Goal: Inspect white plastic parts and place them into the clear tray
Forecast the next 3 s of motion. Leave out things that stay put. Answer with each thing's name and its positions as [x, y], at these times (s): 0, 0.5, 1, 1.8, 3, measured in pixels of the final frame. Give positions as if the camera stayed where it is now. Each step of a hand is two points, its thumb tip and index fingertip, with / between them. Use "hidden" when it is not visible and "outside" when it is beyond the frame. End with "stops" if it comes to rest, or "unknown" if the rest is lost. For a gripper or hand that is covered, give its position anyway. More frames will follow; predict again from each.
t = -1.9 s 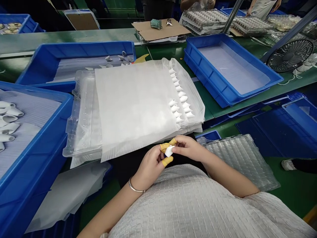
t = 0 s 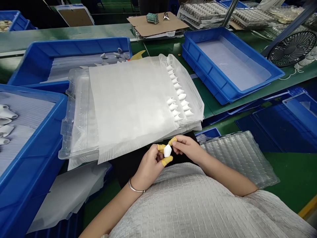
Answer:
right hand: [171, 143]/[172, 148] [170, 149]/[172, 150] [169, 150]/[171, 150] [165, 151]/[172, 152] [169, 148]/[171, 151]

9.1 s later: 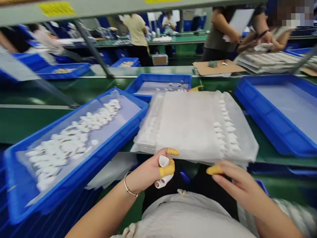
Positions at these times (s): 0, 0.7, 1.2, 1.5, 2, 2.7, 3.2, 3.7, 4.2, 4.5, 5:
white plastic part: [164, 161] [204, 170] [207, 173] [205, 173] [206, 170] [208, 172] [207, 171] [207, 169] [207, 171] stops
left hand: [177, 168]/[177, 156] [207, 181]/[206, 162] [207, 182]/[204, 176] [207, 181]/[205, 174] [205, 175]/[201, 171] [206, 177]/[202, 175] [202, 169]/[204, 170] [205, 171]/[202, 170] [203, 174]/[201, 170] [204, 175]/[202, 172] [207, 175]/[204, 174]
right hand: [216, 177]/[210, 178] [208, 166]/[211, 175] [210, 162]/[214, 174] [214, 163]/[210, 170] [211, 175]/[208, 166] [213, 168]/[211, 176] [211, 169]/[208, 176] [210, 174]/[208, 167] [212, 171]/[210, 172] [212, 173]/[209, 169] [209, 178]/[208, 169]

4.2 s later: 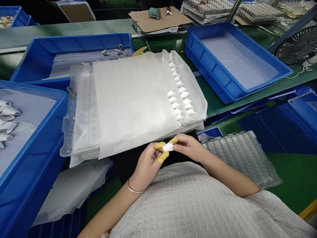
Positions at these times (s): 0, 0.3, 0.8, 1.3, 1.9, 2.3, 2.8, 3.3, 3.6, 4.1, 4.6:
white plastic part: [168, 147] [167, 148] [168, 150] [169, 151] [168, 152] [169, 154] [169, 81] [167, 85] stops
white plastic part: hidden hidden hidden hidden hidden hidden hidden [163, 162] [163, 156] [166, 164] [167, 145]
white plastic part: hidden hidden hidden hidden hidden hidden hidden [159, 169] [161, 163] [161, 166] [159, 167]
left hand: [166, 152]/[164, 148] [167, 152]/[165, 150] [168, 152]/[166, 152] [170, 153]/[164, 157] [170, 155]/[164, 157] [171, 158]/[164, 159] [166, 154]/[167, 150] [161, 147]/[168, 148] [153, 140]/[165, 139] [162, 143]/[169, 143] [167, 149]/[170, 147]
right hand: [171, 147]/[171, 147] [171, 149]/[169, 145] [171, 154]/[168, 146] [169, 157]/[166, 148] [170, 153]/[168, 152] [171, 154]/[171, 154] [176, 79]/[176, 85] [172, 81]/[172, 85] [170, 151]/[176, 153] [167, 163]/[171, 163] [171, 145]/[174, 149]

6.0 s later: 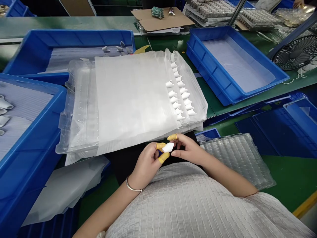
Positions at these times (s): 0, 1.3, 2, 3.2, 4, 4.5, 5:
right hand: [169, 154]/[167, 142] [172, 146]/[171, 143] [171, 156]/[171, 153] [171, 149]/[170, 148] [171, 152]/[170, 149] [170, 148]/[173, 152] [172, 146]/[173, 152]

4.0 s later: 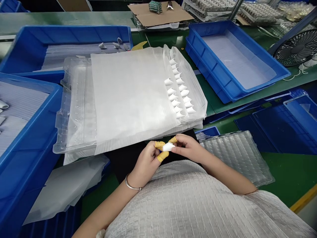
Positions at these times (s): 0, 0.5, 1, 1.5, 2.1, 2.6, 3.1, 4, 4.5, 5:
white plastic part: [168, 147] [168, 147] [168, 146] [167, 147] [172, 154] [172, 67] [166, 77] stops
white plastic part: hidden hidden hidden hidden hidden hidden [155, 165] [163, 143] [167, 148] [166, 147]
left hand: [167, 151]/[164, 149] [167, 152]/[164, 148] [166, 151]/[165, 147] [167, 152]/[165, 148] [169, 156]/[167, 159] [163, 153]/[165, 146] [156, 149]/[162, 145] [165, 154]/[160, 137] [167, 154]/[165, 151] [167, 154]/[165, 148]
right hand: [170, 150]/[169, 147] [169, 146]/[172, 150] [171, 144]/[172, 150] [171, 152]/[169, 144] [172, 152]/[172, 153] [173, 70]/[173, 74] [172, 74]/[172, 79] [165, 144]/[167, 146] [162, 147]/[172, 149] [170, 139]/[173, 144]

